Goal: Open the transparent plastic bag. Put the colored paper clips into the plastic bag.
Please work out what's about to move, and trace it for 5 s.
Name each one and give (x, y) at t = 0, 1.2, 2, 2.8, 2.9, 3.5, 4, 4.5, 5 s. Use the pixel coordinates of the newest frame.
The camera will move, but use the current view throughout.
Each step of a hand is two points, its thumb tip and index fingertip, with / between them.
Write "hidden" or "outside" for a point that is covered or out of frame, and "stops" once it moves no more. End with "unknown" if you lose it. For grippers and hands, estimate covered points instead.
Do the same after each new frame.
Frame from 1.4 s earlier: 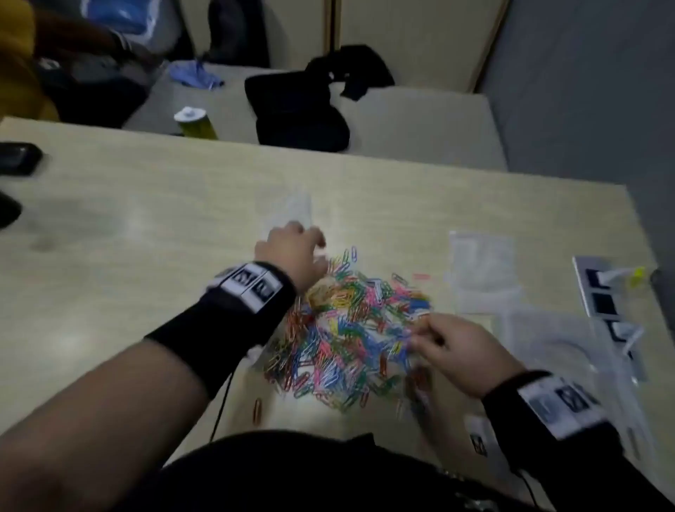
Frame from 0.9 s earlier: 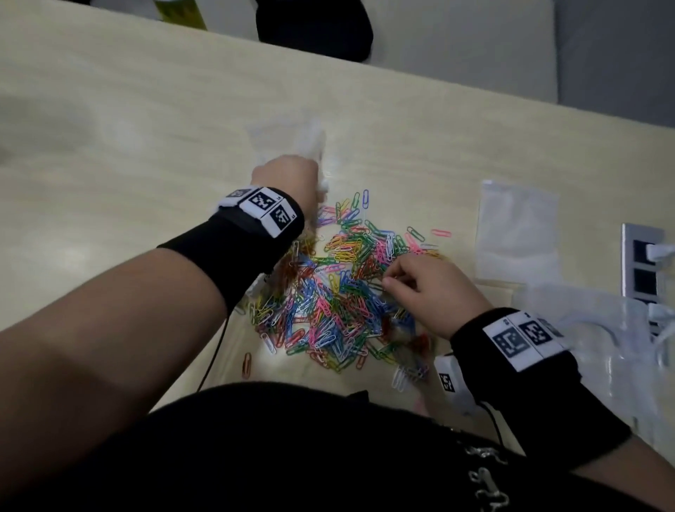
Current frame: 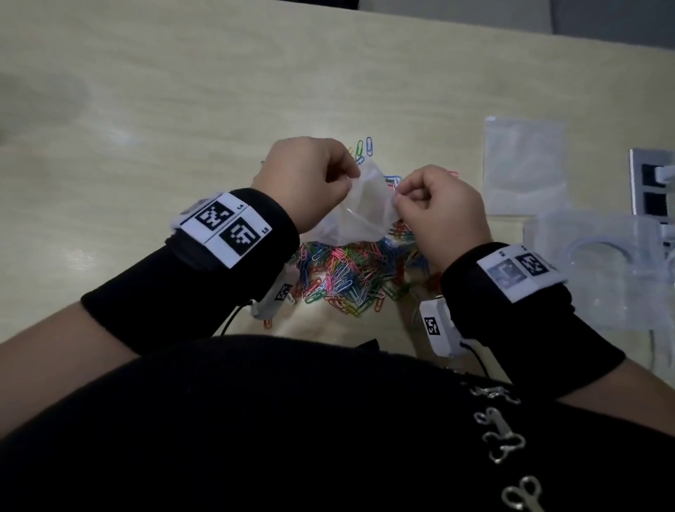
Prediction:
small transparent plastic bag: (359, 209) (371, 226) (368, 230) (362, 223) (365, 221) (373, 228) (371, 234) (367, 233) (372, 230)
pile of colored paper clips: (348, 259) (348, 259) (348, 259) (348, 259) (348, 259) (348, 259) (348, 259) (375, 249) (361, 254)
left hand: (346, 177)/(358, 175) (385, 190)/(379, 186) (367, 192)/(372, 195) (376, 199)/(370, 181) (376, 199)/(363, 171) (384, 211)/(376, 183) (379, 211)/(371, 183) (363, 209)/(366, 189) (376, 207)/(375, 188)
right hand: (399, 196)/(397, 192) (413, 214)/(424, 211) (419, 199)/(412, 188) (413, 212)/(414, 211) (419, 199)/(424, 197) (386, 217)/(398, 216) (407, 212)/(396, 194) (397, 284)/(437, 240) (425, 230)/(422, 220)

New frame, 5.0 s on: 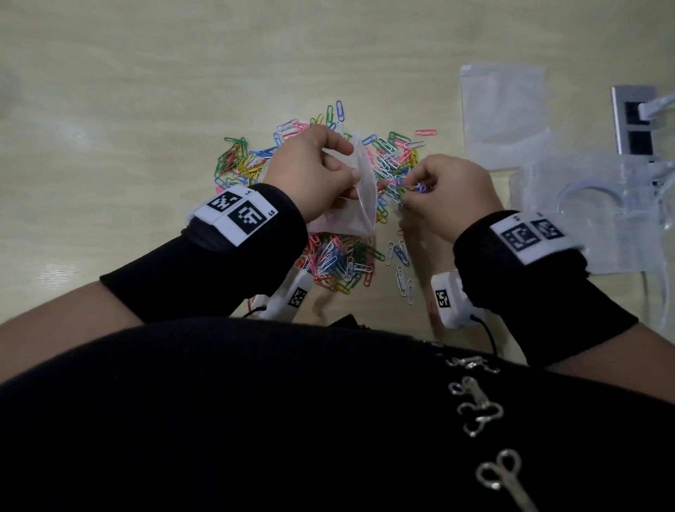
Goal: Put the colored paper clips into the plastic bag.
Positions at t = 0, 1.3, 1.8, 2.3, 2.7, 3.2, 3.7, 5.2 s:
left hand: (353, 173)/(349, 153) (334, 170)/(343, 155) (350, 184)/(353, 170) (365, 180)/(367, 160) (362, 181)/(368, 163) (351, 183)/(369, 171) (348, 183)/(364, 174) (356, 173)/(365, 156)
right hand: (408, 195)/(404, 184) (367, 212)/(381, 151) (398, 191)/(397, 180) (367, 191)/(372, 181) (380, 167)/(371, 153) (451, 285)/(465, 258) (407, 238)/(413, 234) (382, 169)/(367, 171)

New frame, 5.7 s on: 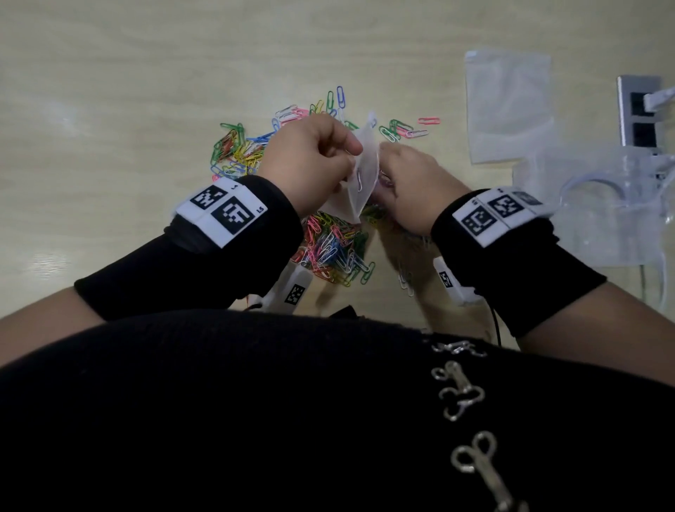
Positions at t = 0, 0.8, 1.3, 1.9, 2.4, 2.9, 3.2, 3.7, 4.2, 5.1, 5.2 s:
small transparent plastic bag: (355, 177) (355, 180) (353, 177) (322, 159) (337, 168) (351, 178) (354, 177) (356, 175) (349, 172) stops
pile of colored paper clips: (337, 220) (337, 220) (337, 220) (325, 211) (330, 214) (345, 221) (345, 221) (345, 221) (350, 215) (333, 222) (333, 222)
left hand: (344, 159)/(361, 150) (351, 167)/(357, 165) (343, 166)/(353, 164) (317, 135)/(315, 142) (335, 148)/(337, 151) (355, 153)/(355, 158) (355, 157)/(357, 160) (350, 159)/(352, 162) (337, 157)/(346, 157) (342, 163)/(346, 167) (346, 163)/(348, 168)
right hand: (371, 192)/(366, 156) (383, 159)/(387, 153) (399, 132)/(380, 129) (325, 217)/(335, 153) (378, 191)/(379, 178) (376, 150)/(383, 139) (367, 174)/(373, 166) (394, 147)/(380, 131) (403, 261)/(434, 209) (388, 176)/(395, 169) (380, 162)/(388, 155)

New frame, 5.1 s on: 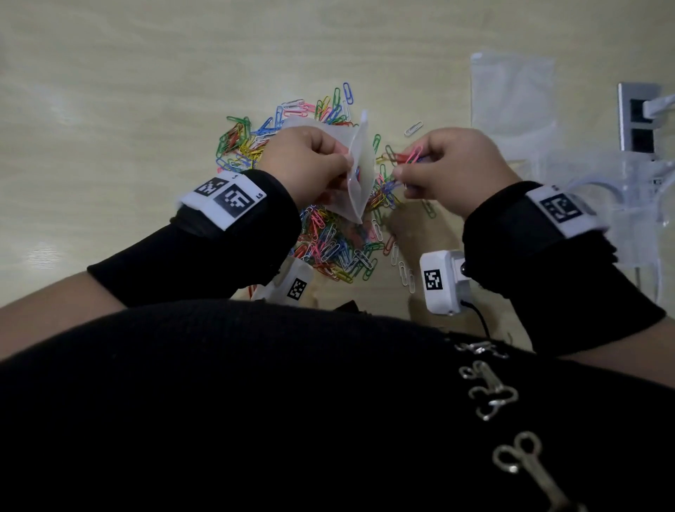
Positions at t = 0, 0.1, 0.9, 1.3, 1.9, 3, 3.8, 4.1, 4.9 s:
small transparent plastic bag: (350, 169) (353, 169) (348, 171) (331, 159) (341, 155) (363, 170) (326, 160) (277, 131) (132, 126)
pile of colored paper clips: (337, 216) (337, 216) (337, 216) (333, 214) (328, 213) (341, 214) (341, 214) (341, 214) (329, 177)
left hand: (348, 158)/(352, 162) (351, 159)/(354, 164) (347, 158)/(348, 160) (319, 141)/(318, 146) (335, 136)/(337, 136) (373, 162)/(371, 166) (315, 149)/(319, 151) (261, 115)/(269, 111) (91, 87)/(92, 99)
right hand: (393, 172)/(400, 165) (386, 158)/(395, 151) (373, 157)/(361, 141) (368, 168)/(374, 133) (386, 190)/(375, 182) (382, 168)/(390, 166) (370, 136)/(353, 132) (344, 146)/(340, 153) (242, 295)/(203, 240)

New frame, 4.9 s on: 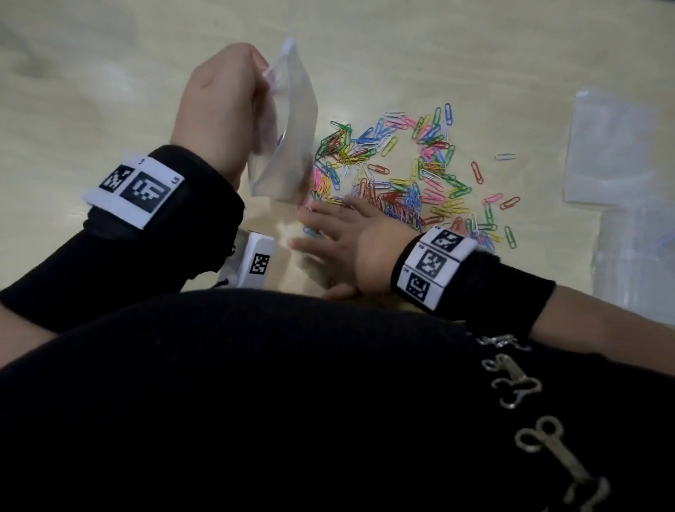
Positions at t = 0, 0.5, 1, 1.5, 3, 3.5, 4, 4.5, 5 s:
small transparent plastic bag: (285, 129) (292, 147) (287, 150) (297, 150) (358, 177) (363, 177) stops
pile of colored paper clips: (401, 188) (405, 184) (405, 181) (406, 185) (416, 218) (416, 218) (416, 218) (414, 211) (414, 222)
left hand: (257, 89)/(265, 102) (274, 113)/(270, 122) (268, 120)/(252, 129) (290, 128)/(285, 134) (377, 155)/(376, 162) (372, 156)/(370, 165) (365, 155)/(362, 164) (371, 148)/(367, 162) (373, 153)/(372, 164)
right hand: (325, 294)/(294, 235) (367, 262)/(341, 233) (330, 236)/(310, 208) (361, 256)/(344, 194) (382, 171)/(392, 174) (399, 172)/(389, 148) (417, 174)/(410, 170) (422, 204)/(420, 190) (394, 165)/(399, 163)

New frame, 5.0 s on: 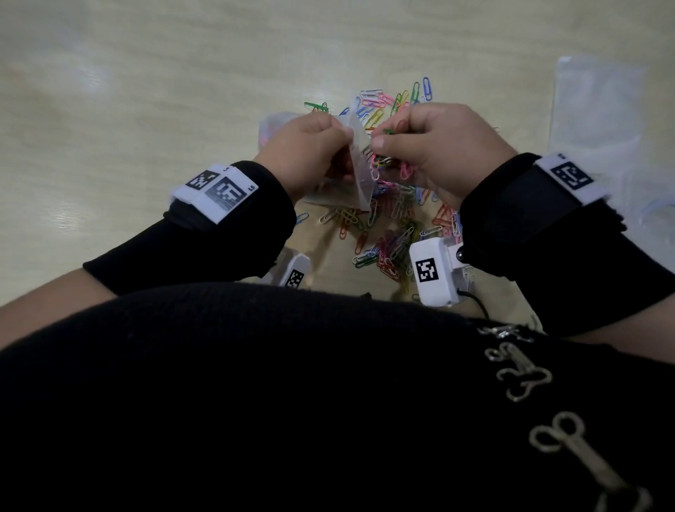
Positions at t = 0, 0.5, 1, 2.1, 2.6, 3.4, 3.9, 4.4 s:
small transparent plastic bag: (343, 166) (339, 165) (337, 162) (337, 161) (333, 161) (247, 136) (236, 132) (252, 136)
pile of colored paper clips: (395, 203) (395, 203) (394, 193) (391, 200) (391, 200) (378, 187) (385, 188) (395, 178)
left hand: (348, 134)/(347, 146) (338, 145)/(346, 154) (326, 129)/(336, 137) (330, 123)/(337, 137) (336, 124)/(340, 135) (227, 86)/(228, 98) (211, 80)/(217, 94) (232, 86)/(237, 102)
right hand: (371, 146)/(375, 144) (371, 146)/(359, 132) (374, 206)/(382, 152) (389, 120)/(372, 116) (374, 136)/(379, 156) (335, 131)/(320, 109) (335, 196)/(320, 159) (341, 217)/(335, 214)

